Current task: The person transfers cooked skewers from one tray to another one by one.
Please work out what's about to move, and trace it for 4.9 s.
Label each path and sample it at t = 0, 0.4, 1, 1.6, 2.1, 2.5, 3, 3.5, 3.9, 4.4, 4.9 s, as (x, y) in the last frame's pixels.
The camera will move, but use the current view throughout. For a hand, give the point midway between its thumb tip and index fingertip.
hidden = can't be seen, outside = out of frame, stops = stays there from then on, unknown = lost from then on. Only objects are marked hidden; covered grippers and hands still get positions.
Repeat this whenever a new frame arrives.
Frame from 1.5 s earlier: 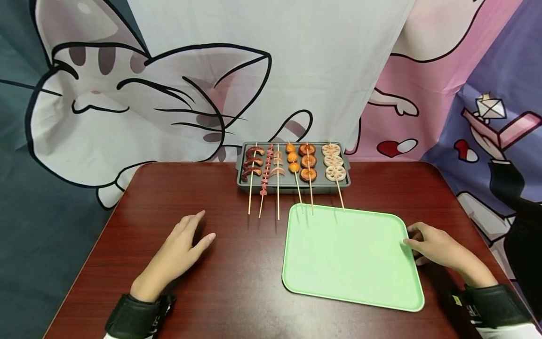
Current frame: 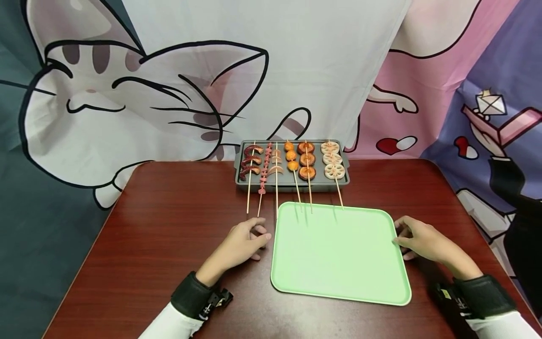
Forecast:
light green tray: (338, 251) (333, 252) (326, 251) (318, 250) (309, 248) (302, 248) (297, 245) stops
left hand: (262, 228) (265, 228) (261, 234) (254, 232) (245, 233) (238, 234) (233, 232) stops
right hand: (386, 236) (380, 235) (373, 234) (365, 232) (357, 231) (350, 230) (344, 226) (343, 224) (343, 221) (340, 209) (335, 198)

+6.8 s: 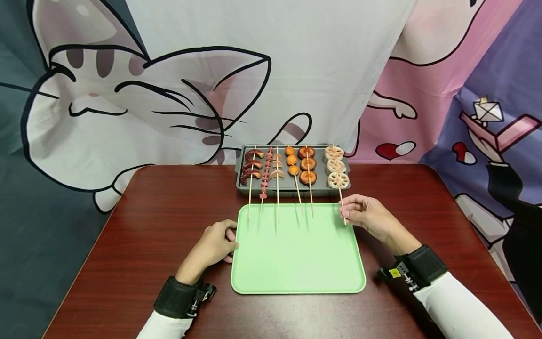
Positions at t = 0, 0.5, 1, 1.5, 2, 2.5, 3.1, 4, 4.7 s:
lotus root skewer: (339, 182) (341, 187) (346, 193) (347, 201) (351, 213) (354, 226) (356, 238) (351, 247) (348, 250)
right hand: (334, 209) (337, 218) (343, 225) (346, 236) (348, 250) (350, 264) (355, 278) (354, 288) (352, 288)

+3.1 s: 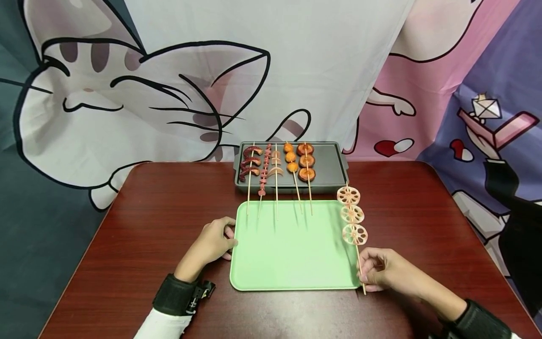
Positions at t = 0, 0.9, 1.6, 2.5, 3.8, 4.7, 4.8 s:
lotus root skewer: (355, 235) (350, 244) (346, 246) stops
right hand: (354, 275) (353, 284) (350, 284) (347, 283) (343, 230) (323, 202) (321, 201)

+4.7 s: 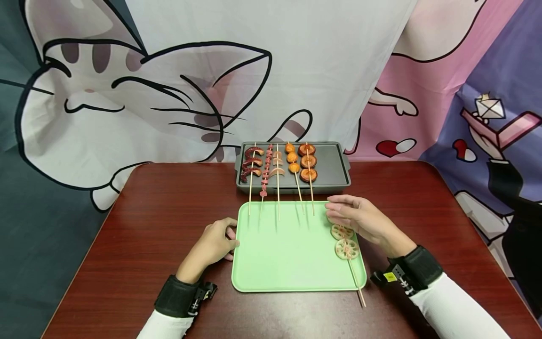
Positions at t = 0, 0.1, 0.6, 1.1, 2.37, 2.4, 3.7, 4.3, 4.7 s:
brown mushroom skewer: (309, 176) (309, 176) (309, 176) (309, 176) (309, 176) (309, 176) (314, 184) (316, 197) (320, 204)
right hand: (325, 203) (323, 202) (309, 200) (306, 199) (305, 199) (305, 199) (309, 213) (312, 230) (317, 239)

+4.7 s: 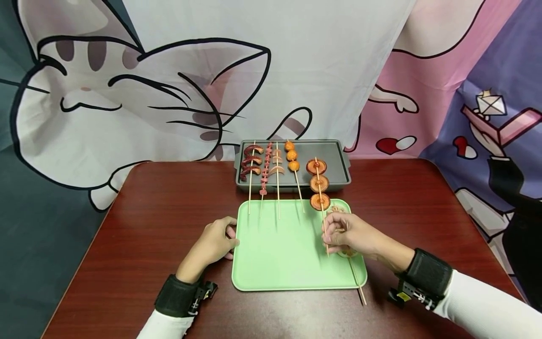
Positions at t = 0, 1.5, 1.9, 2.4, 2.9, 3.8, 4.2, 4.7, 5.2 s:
brown mushroom skewer: (320, 202) (328, 234) (327, 241) (328, 243) (325, 246) stops
right hand: (318, 238) (328, 273) (327, 278) (328, 279) (326, 283) (326, 280) (328, 261) (325, 234) (314, 207)

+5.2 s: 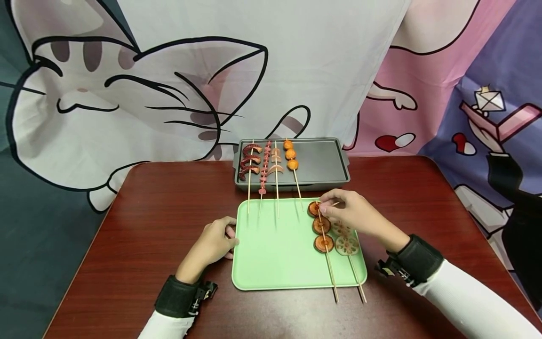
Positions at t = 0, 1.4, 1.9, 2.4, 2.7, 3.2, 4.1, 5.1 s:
orange ball skewer: (294, 169) (294, 170) (292, 169) (293, 168) (295, 168) (295, 170) (298, 191) (305, 221)
right hand: (314, 206) (291, 190) (288, 191) (288, 190) (289, 191) (290, 199) (293, 225) (301, 258)

